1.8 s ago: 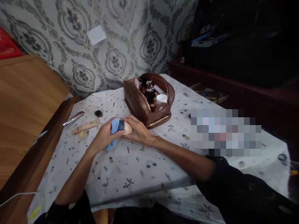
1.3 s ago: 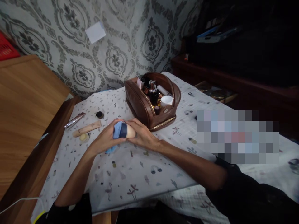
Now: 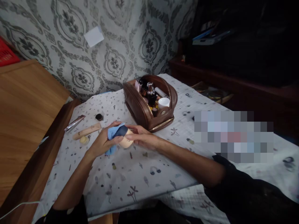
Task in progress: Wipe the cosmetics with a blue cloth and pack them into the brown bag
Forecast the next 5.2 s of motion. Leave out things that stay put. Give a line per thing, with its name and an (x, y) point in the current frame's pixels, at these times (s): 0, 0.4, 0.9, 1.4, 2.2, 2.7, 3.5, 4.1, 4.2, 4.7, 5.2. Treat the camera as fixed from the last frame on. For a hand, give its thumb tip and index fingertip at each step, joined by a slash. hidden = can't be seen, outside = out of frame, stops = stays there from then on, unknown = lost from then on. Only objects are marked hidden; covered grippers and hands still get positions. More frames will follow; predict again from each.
blue cloth: (113, 134) (115, 131) (113, 117) (115, 115) (134, 82) (132, 85) (132, 85) (126, 85) (120, 90) (121, 129) (127, 133)
cream jar with navy lid: (124, 136) (127, 135) (128, 130) (130, 125) (159, 72) (143, 76) (140, 82) (138, 86) stops
jar with dark green lid: hidden hidden hidden hidden (123, 131) (123, 131) (123, 131) (123, 131) (123, 131) (123, 131) (131, 136)
left hand: (123, 135)/(125, 125) (124, 133)/(126, 124) (119, 115)/(121, 114) (119, 118)/(121, 110) (137, 82)/(133, 85) (134, 84)/(133, 86) (133, 85)/(132, 87) (128, 84)/(130, 80) (122, 91)/(124, 87) (125, 130)/(125, 126) (127, 132)/(128, 132)
right hand: (125, 138)/(119, 129) (128, 130)/(119, 131) (127, 137)/(118, 129) (124, 142)/(126, 112) (155, 79)/(161, 63) (143, 83)/(143, 71) (139, 91)/(135, 84) unknown

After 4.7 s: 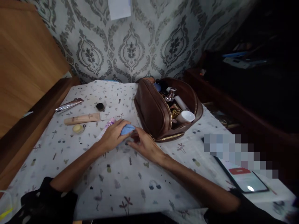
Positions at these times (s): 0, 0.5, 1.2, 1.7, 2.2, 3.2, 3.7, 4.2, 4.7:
blue cloth: (127, 129) (133, 135) (131, 128) (125, 135) (130, 132) (163, 104) (148, 94) (144, 94) (145, 94)
jar with dark green lid: (131, 139) (137, 140) (138, 135) (139, 139) (144, 141) (195, 162) (245, 113) (169, 95) hidden
left hand: (132, 132)/(132, 127) (133, 135)/(133, 134) (138, 126)/(140, 126) (123, 119)/(134, 120) (139, 116)/(137, 118) (174, 119)/(182, 114) (164, 92)/(165, 94) (158, 79)/(161, 80) (158, 78)/(159, 80)
right hand: (129, 142)/(128, 130) (129, 143)/(131, 139) (135, 147)/(135, 135) (130, 154)/(133, 129) (136, 148)/(140, 130) (182, 174)/(188, 146) (225, 121)/(244, 97) (170, 103)/(168, 95) (164, 101)/(157, 101)

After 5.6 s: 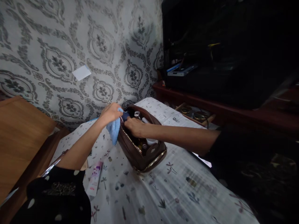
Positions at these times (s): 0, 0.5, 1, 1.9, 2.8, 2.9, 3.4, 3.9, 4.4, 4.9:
blue cloth: (114, 129) (111, 130) (111, 131) (112, 132) (111, 129) (110, 130) (97, 154) (100, 176) (101, 172) (91, 157)
left hand: (120, 114)/(122, 115) (124, 121)/(124, 119) (125, 120)/(122, 118) (124, 121)/(124, 116) (123, 114)/(121, 110) (121, 113)/(119, 109) (99, 132)/(99, 131) (99, 169)/(96, 159) (95, 163)/(97, 169) (87, 151)/(86, 147)
right hand: (132, 129)/(128, 129) (133, 129)/(127, 127) (134, 128)/(128, 124) (133, 127)/(126, 119) (135, 129)/(128, 121) (135, 128)/(128, 121) (119, 139)/(115, 132) (115, 195)/(111, 191) (107, 188)/(105, 180) (107, 187)/(106, 181)

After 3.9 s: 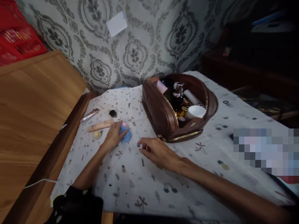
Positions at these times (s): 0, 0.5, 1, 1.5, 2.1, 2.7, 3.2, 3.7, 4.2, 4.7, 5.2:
blue cloth: (125, 134) (127, 131) (117, 118) (140, 141) (138, 144) (131, 135) (138, 148) (127, 153) (162, 134) (163, 134) (160, 134)
small jar with black lid: (113, 113) (113, 113) (115, 113) (139, 132) (136, 135) (138, 130) (138, 137) (132, 144) (180, 92) (169, 104) (172, 112)
left hand: (126, 129)/(123, 121) (123, 123)/(124, 128) (115, 113)/(114, 110) (142, 134)/(141, 126) (136, 131)/(139, 135) (124, 124)/(129, 124) (131, 132)/(137, 133) (129, 126)/(131, 131) (162, 123)/(174, 116) (160, 125)/(172, 117) (156, 126)/(170, 118)
right hand: (141, 149)/(137, 146) (133, 143)/(131, 137) (134, 142)/(132, 138) (145, 127)/(136, 130) (140, 135)/(133, 136) (140, 133)/(138, 130) (138, 137)/(134, 138) (132, 153)/(132, 138) (184, 98)/(181, 82) (177, 105)/(171, 101) (180, 93)/(175, 91)

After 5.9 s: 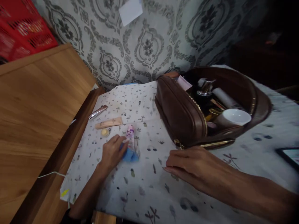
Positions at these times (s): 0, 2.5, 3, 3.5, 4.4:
blue cloth: (130, 155) hidden hidden (192, 156) hidden
small pale yellow jar: (105, 132) hidden hidden (218, 165) (218, 110)

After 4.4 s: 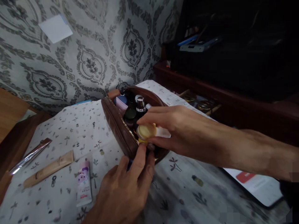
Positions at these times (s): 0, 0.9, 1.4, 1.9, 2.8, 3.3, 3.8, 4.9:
blue cloth: hidden hidden (141, 185) (87, 196) (81, 198) (85, 203) outside (143, 205)
pink and white tube: (84, 182) (84, 182) (84, 182) (84, 182) outside (99, 218) (106, 210) hidden
left hand: (138, 171)/(151, 151) (134, 177)/(148, 162) (140, 193)/(149, 176) (88, 180)/(84, 166) (66, 174)/(78, 178) (80, 181)/(85, 183) (88, 202)/(93, 176) (161, 212)/(157, 194)

